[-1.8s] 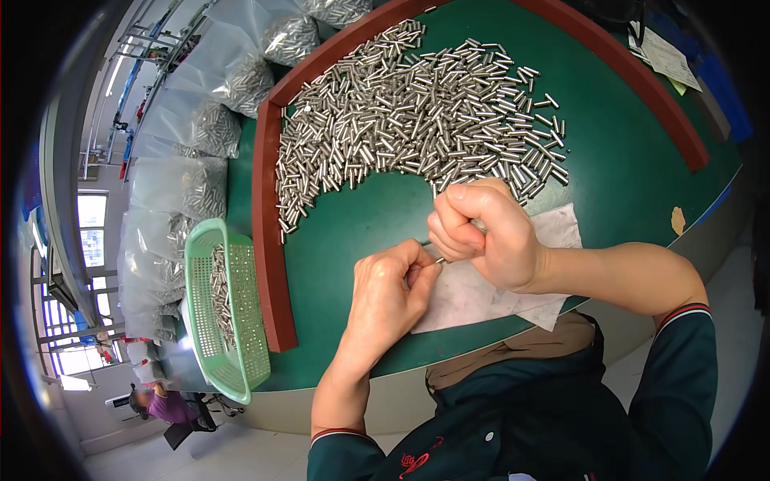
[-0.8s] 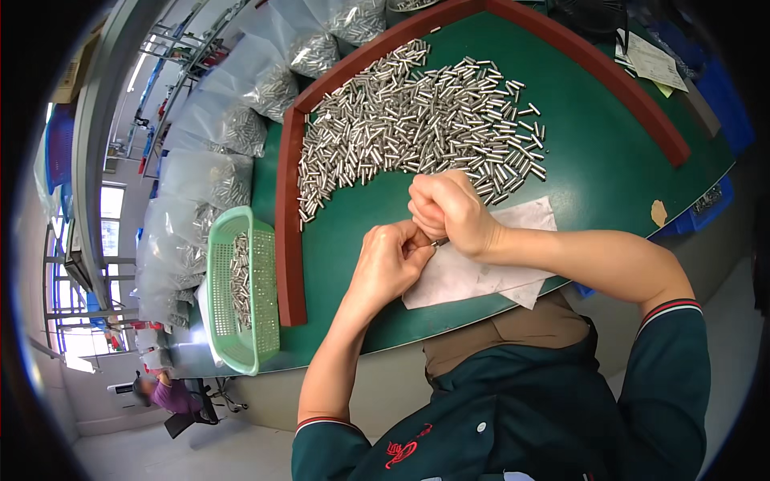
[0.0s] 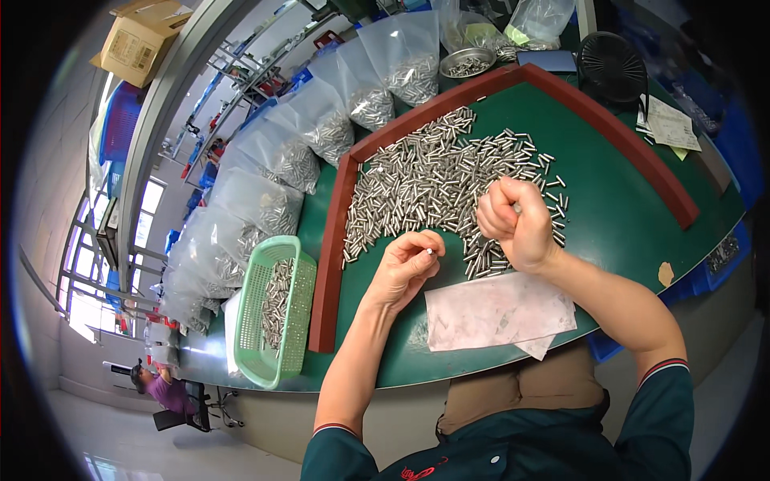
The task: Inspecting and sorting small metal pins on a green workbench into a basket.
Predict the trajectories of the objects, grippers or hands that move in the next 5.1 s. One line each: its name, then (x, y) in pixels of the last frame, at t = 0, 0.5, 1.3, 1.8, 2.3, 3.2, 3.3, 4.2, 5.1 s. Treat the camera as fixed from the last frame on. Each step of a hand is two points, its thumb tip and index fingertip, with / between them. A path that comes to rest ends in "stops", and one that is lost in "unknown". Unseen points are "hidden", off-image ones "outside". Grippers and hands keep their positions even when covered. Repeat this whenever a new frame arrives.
small metal pin: hidden hidden hidden hidden hidden hidden hidden (413, 245) (444, 264)
left hand: (427, 258)/(429, 249) (422, 242)/(437, 234) (408, 233)/(400, 232) (419, 237)/(418, 233) (408, 226)/(418, 229) (390, 231)/(380, 228) (394, 233)/(386, 227) (407, 247)/(411, 242) (440, 267)/(438, 265)
right hand: (498, 184)/(514, 220) (499, 186)/(513, 226) (495, 193)/(511, 232) (493, 197)/(509, 234) (494, 187)/(512, 221) (480, 209)/(501, 246) stops

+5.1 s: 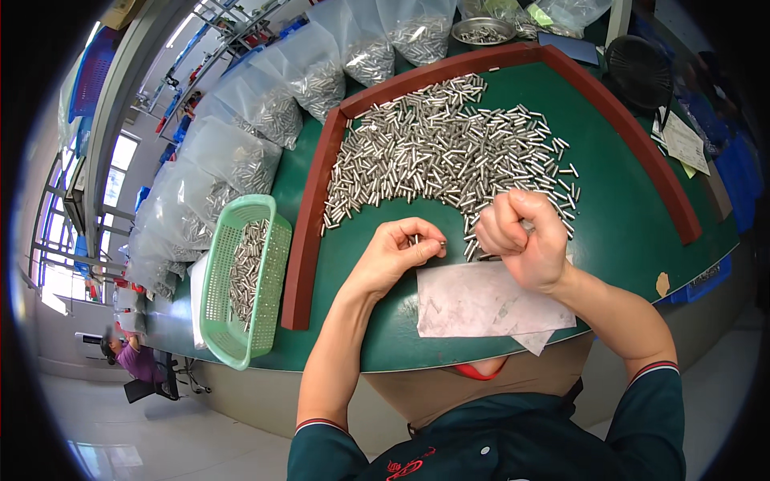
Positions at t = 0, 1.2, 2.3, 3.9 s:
small metal pin: (442, 244) (456, 278) hidden hidden
left hand: (437, 247)/(434, 244) (451, 283)/(438, 280) (452, 282)/(443, 277) (379, 194)/(374, 199)
right hand: (509, 193)/(524, 241) (482, 218)/(498, 261) (464, 240)/(481, 271) unknown

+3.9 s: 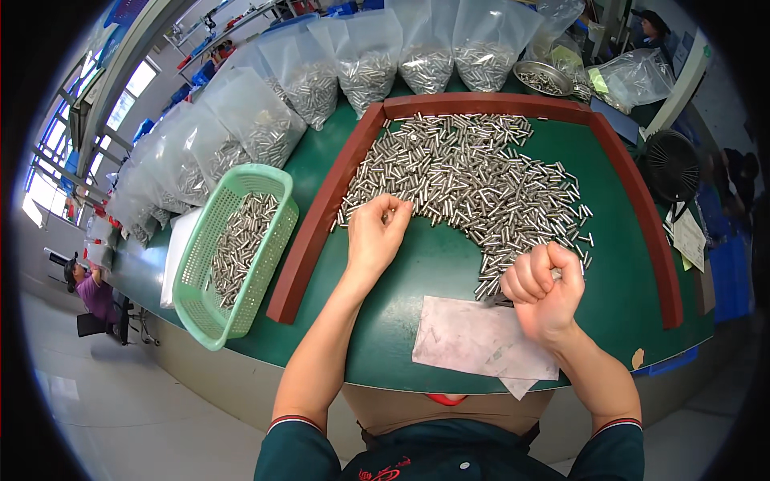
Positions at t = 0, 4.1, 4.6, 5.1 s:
left hand: (406, 208)/(398, 211) (406, 217)/(415, 217) (388, 205)/(402, 217) (421, 218)/(418, 208)

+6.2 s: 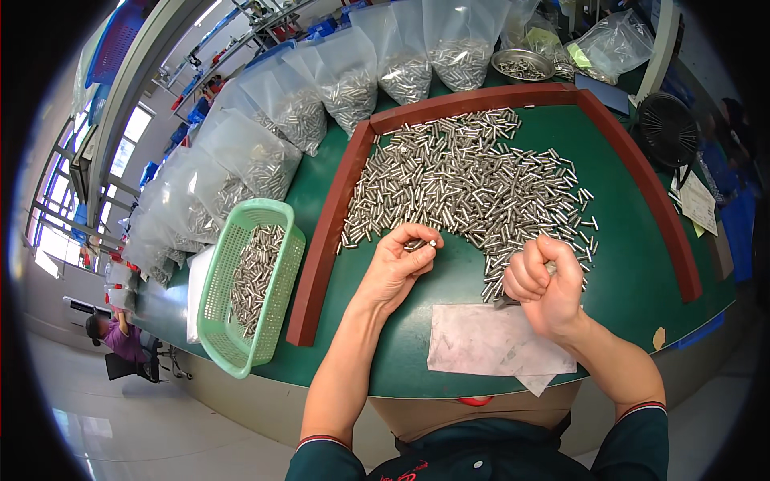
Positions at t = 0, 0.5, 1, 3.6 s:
left hand: (431, 251)/(427, 239) (411, 228)/(424, 229) (413, 235)/(405, 234) (429, 251)/(434, 241)

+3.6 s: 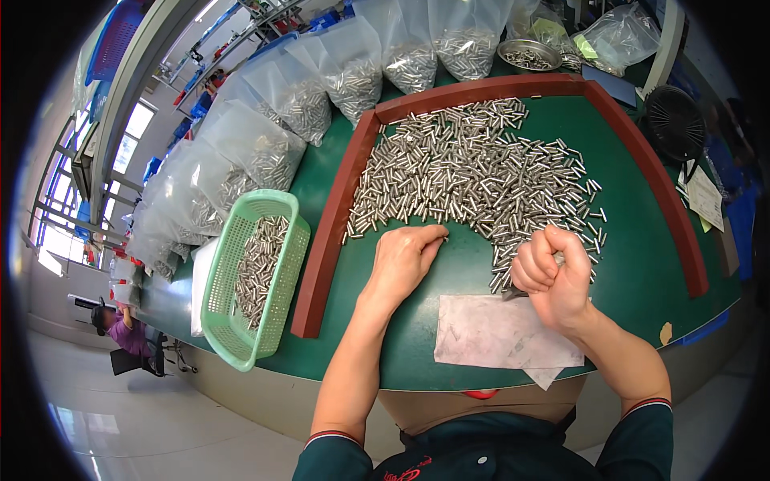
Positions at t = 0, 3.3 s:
left hand: (436, 241)/(442, 231) (414, 227)/(413, 224)

